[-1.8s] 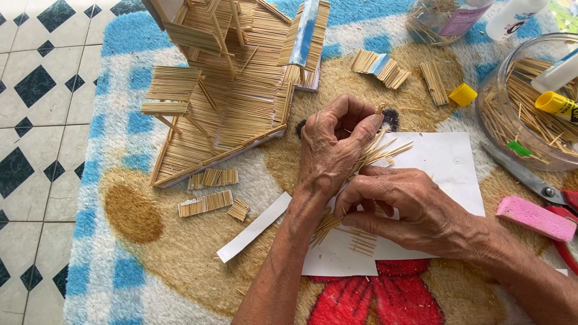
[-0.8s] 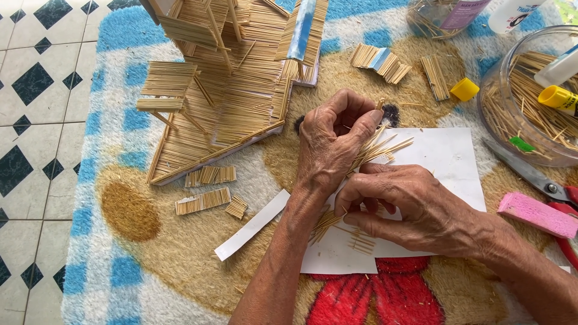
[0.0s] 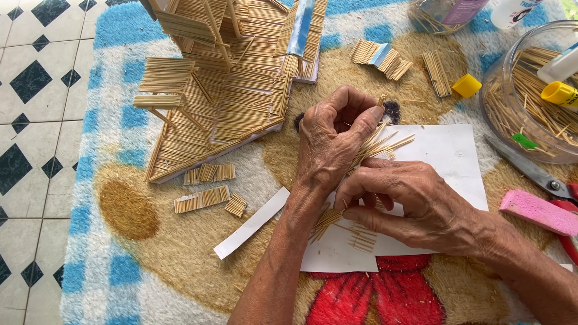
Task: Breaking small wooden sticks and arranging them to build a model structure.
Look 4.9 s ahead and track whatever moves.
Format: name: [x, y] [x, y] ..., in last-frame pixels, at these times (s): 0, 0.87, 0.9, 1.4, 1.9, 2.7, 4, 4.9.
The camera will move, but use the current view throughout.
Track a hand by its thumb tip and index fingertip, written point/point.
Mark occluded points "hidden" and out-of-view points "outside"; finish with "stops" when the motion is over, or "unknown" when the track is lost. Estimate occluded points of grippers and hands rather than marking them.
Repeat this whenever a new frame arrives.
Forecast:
short toothpick piece: [345, 207] [343, 212] [343, 212] [342, 212] [341, 212] [340, 209] [343, 201] [359, 200]
right hand: [345, 212]/[341, 210] [344, 220]/[341, 217] [345, 220]/[341, 217] [342, 220]/[340, 218] [342, 218]/[337, 217] [340, 215]/[335, 214] [342, 208]/[340, 208] [360, 206]/[355, 205]

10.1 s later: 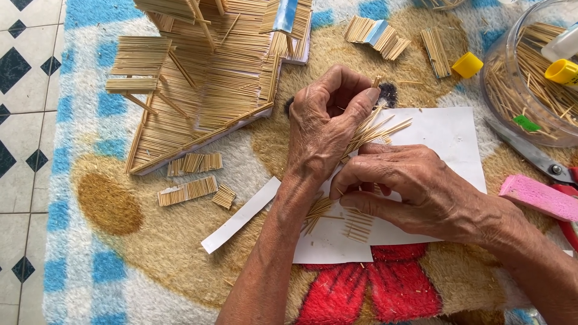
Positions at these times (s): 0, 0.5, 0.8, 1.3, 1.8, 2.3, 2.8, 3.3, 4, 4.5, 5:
short toothpick piece: [340, 191] [339, 192] [338, 192] [340, 189] [339, 191] [339, 190] [339, 191] [339, 191] [353, 207] [350, 203] [356, 188]
right hand: [344, 198]/[335, 197] [341, 198]/[335, 197] [342, 198]/[335, 197] [344, 196]/[336, 194] [343, 198]/[338, 197] [343, 197]/[338, 196] [342, 197]/[337, 194] [342, 198]/[339, 196] [356, 202]/[353, 202] [350, 199]/[351, 199] [356, 180]/[364, 168]

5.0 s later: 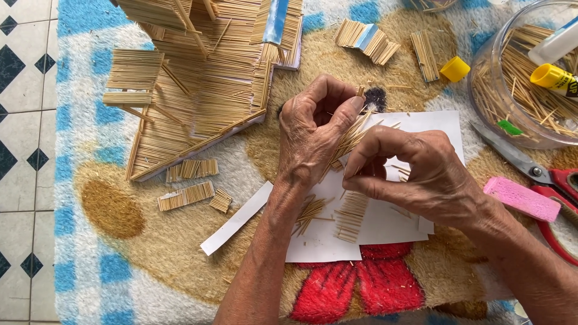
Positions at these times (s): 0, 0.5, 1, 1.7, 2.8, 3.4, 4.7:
short toothpick piece: [343, 192] [360, 178] [369, 208] [378, 203] [353, 194] [355, 206] [364, 234]
right hand: [343, 185]/[351, 174] [360, 176]/[369, 164] [379, 202]/[378, 193] [403, 200]/[391, 192] [375, 175]/[358, 185] [371, 191]/[362, 192] [398, 223]/[362, 219]

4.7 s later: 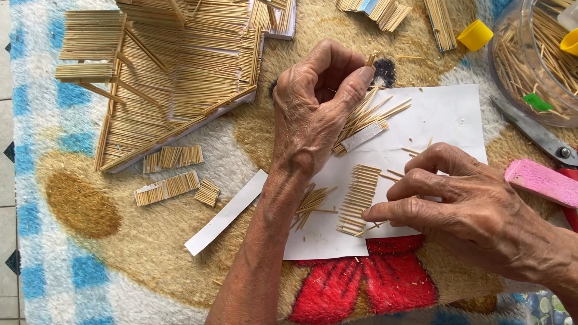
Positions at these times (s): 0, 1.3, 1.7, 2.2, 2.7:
short toothpick piece: [369, 228] [365, 215] [397, 209] [444, 191] [427, 198]
right hand: [410, 216]/[367, 211] [399, 201]/[368, 205] [429, 204]/[407, 195] [466, 197]/[445, 174] [451, 204]/[452, 194]

